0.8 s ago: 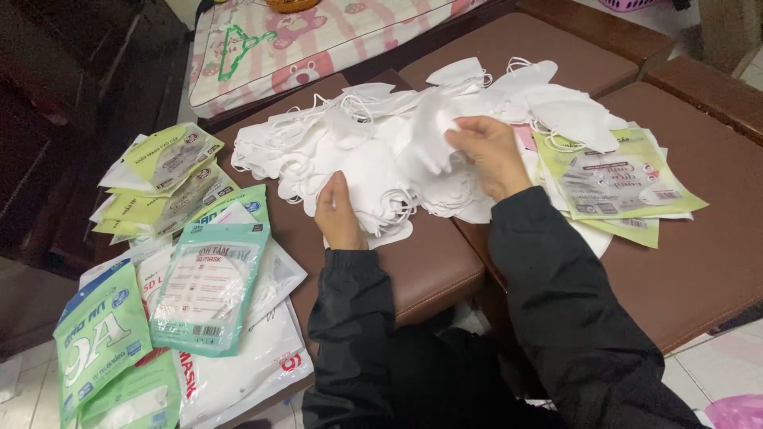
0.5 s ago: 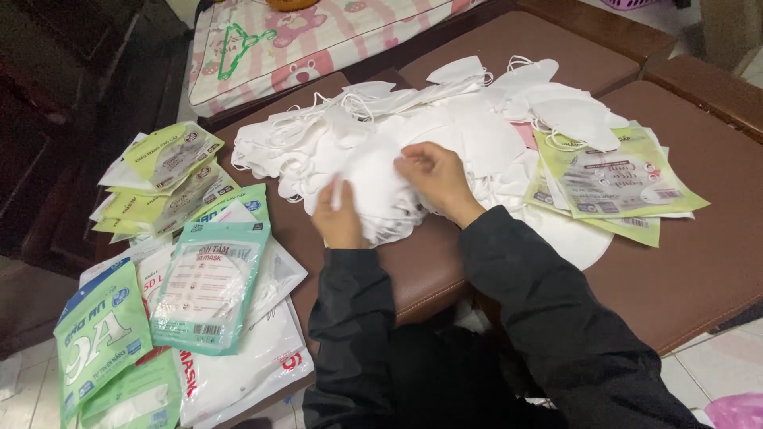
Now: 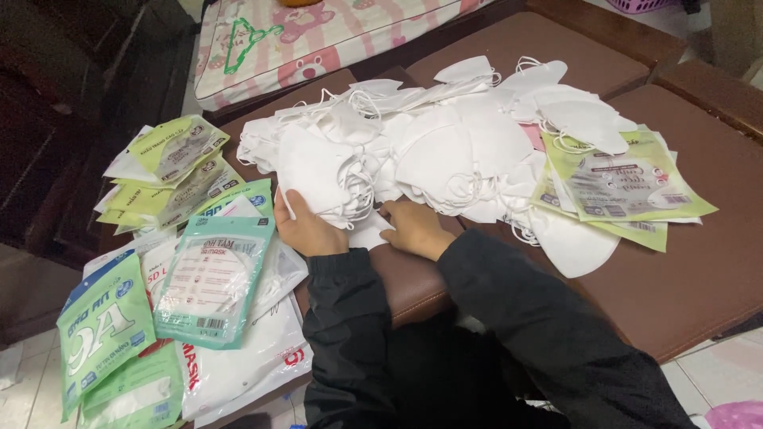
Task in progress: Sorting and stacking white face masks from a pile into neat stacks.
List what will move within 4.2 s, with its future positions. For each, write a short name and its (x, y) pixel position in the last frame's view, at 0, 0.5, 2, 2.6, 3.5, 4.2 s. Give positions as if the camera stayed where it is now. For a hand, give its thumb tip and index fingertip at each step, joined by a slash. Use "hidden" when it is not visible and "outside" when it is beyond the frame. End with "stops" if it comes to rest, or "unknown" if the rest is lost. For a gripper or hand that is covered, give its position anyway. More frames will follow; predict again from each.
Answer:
stack of white face masks: (322, 176) (358, 194) (374, 215) (379, 216) (378, 222) (383, 222)
white folded face mask: (370, 231) (390, 134) (366, 186) hidden hidden hidden
white folded face mask: hidden hidden (436, 150) (407, 149) (365, 177) (374, 177)
left hand: (291, 187)/(282, 182) (319, 188)/(323, 176) (338, 187)/(333, 182) (352, 181)/(355, 175) (341, 184)/(316, 164) (350, 186)/(356, 173)
right hand: (383, 232)/(384, 213) (417, 155)/(421, 145) (468, 141)/(469, 136) (444, 140)/(444, 137) (444, 155)/(454, 140) (464, 155)/(475, 134)

